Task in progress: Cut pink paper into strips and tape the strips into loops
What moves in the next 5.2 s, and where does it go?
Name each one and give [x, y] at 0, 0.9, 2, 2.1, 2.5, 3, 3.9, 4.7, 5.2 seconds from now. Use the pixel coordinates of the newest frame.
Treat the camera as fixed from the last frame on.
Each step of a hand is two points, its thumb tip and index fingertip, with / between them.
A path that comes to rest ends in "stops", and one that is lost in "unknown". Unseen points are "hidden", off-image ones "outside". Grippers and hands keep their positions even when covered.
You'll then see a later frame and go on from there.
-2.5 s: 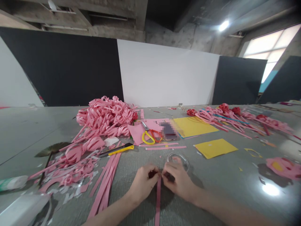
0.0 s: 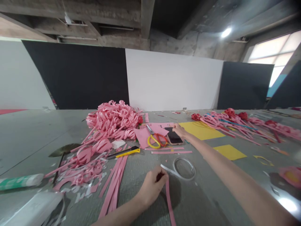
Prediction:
pink paper strip: [169, 200] [167, 196] [172, 154] [173, 152] [172, 155] [174, 155] [171, 159] stops
bunch of straight pink paper strips: [114, 184] [114, 184] [114, 184] [114, 184] [114, 184] [114, 184] [114, 184] [112, 192] [112, 193]
left hand: [167, 175]/[165, 180] [161, 165]/[158, 174] unknown

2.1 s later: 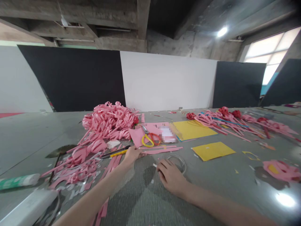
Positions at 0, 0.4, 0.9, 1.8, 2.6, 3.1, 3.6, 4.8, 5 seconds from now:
pink paper strip: [162, 151] [162, 153] [162, 153] [161, 157] [157, 156] stops
yellow and black utility knife: [118, 153] [118, 153] [118, 153] [121, 152] [123, 151] [123, 151] [123, 151] [124, 148] [119, 157]
bunch of straight pink paper strips: [108, 179] [108, 179] [108, 179] [108, 179] [105, 189] stops
left hand: [143, 145]/[144, 145] [144, 146]/[143, 146] [145, 152]/[144, 153] [123, 151]/[126, 151] [118, 167]/[117, 167] unknown
right hand: [161, 172]/[157, 172] [161, 171]/[156, 169] [183, 155]/[181, 152] [182, 148]/[182, 149] [119, 161]/[116, 161] [115, 163]/[111, 159] [117, 162]/[113, 161] [143, 198]/[141, 197] [144, 198]/[143, 197]

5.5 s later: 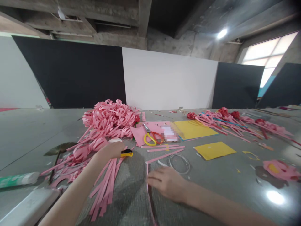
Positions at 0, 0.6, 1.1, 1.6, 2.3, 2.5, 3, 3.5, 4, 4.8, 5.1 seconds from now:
roll of white tape: [180, 164] [181, 163] [170, 168] [189, 160] [183, 163] stops
pink paper strip: [149, 193] [149, 193] [148, 194] [163, 197] [165, 200] stops
left hand: [126, 155]/[124, 153] [145, 188]/[152, 182] [142, 187]/[150, 181] [157, 197]/[167, 186] [162, 197]/[166, 186] [162, 197]/[167, 185] [162, 198]/[168, 186] [162, 198]/[169, 187] [162, 198]/[169, 188] [161, 197]/[169, 187] [160, 199]/[167, 188]
right hand: [154, 183]/[148, 182] [169, 162]/[168, 166] [166, 183]/[160, 183] [176, 156]/[172, 155] [166, 169]/[166, 172] [165, 170]/[167, 174] [165, 170]/[168, 174] [166, 170]/[167, 173] [166, 165]/[167, 170] [166, 171]/[167, 174] [166, 170]/[168, 174]

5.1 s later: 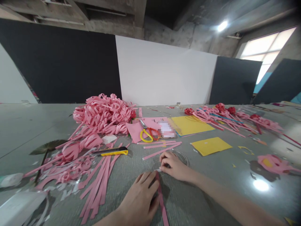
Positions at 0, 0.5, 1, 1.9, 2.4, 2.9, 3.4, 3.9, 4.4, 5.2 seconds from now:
pink paper strip: [161, 198] [161, 198] [157, 195] [158, 194] [159, 196] [164, 192] [169, 186] [166, 172] [164, 186] [162, 192]
left hand: [155, 198]/[163, 186] [156, 197]/[163, 189] [151, 171]/[154, 165] [154, 169]/[158, 172] [156, 171]/[157, 175] [154, 160]/[152, 167] [150, 155]/[152, 159] [157, 172]/[161, 163] [155, 191]/[172, 177] [157, 162]/[156, 169]
right hand: [162, 167]/[164, 171] [162, 168]/[164, 171] [161, 164]/[162, 167] [162, 169]/[161, 171] [163, 172]/[163, 176] [166, 170]/[166, 174] [163, 168]/[166, 170] [169, 157]/[170, 158] [168, 158]/[169, 160] [161, 176]/[159, 177]

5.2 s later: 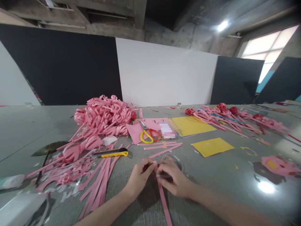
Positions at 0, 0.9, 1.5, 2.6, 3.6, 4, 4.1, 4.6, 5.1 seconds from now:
pink paper strip: [162, 195] [153, 195] [153, 196] [157, 195] [154, 201] [159, 203] [162, 203] [163, 200] [160, 203]
left hand: [157, 163]/[157, 171] [159, 166]/[158, 173] [159, 168]/[159, 173] [159, 169]/[161, 173] [155, 174]/[157, 180] [156, 176]/[155, 185] [157, 175]/[155, 185] [155, 165]/[151, 176] [159, 181]/[167, 186]
right hand: [161, 178]/[159, 179] [164, 164]/[157, 157] [162, 167]/[159, 151] [163, 166]/[159, 156] [161, 171]/[159, 174] [163, 176]/[162, 180] [164, 178]/[163, 181] [169, 176]/[168, 180] [168, 166]/[165, 169]

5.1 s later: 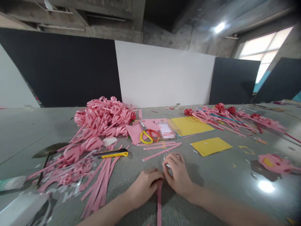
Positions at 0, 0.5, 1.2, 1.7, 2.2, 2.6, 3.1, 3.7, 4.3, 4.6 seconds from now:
pink paper strip: [159, 201] [176, 159] [164, 146] [162, 147] stops
pink paper strip: hidden hidden hidden hidden hidden [114, 160] [148, 171] [160, 188] [158, 193] [156, 194]
bunch of straight pink paper strips: [100, 185] [100, 185] [100, 185] [100, 185] [99, 195] [101, 185] stops
left hand: [158, 181]/[166, 185] [159, 130]/[160, 130] [148, 142]/[146, 140] [121, 149]/[120, 145] [123, 155]/[121, 155] [121, 148]/[121, 152] [154, 166]/[152, 168] [160, 178]/[158, 178] [157, 165]/[158, 168] [158, 169]/[158, 171]
right hand: [167, 166]/[165, 169] [164, 170]/[162, 172] [160, 173]/[159, 176] [160, 174]/[159, 177] [161, 174]/[159, 177] [161, 174]/[159, 178] [165, 163]/[164, 165] [165, 165]/[164, 164] [162, 168]/[158, 166] [164, 164]/[156, 161]

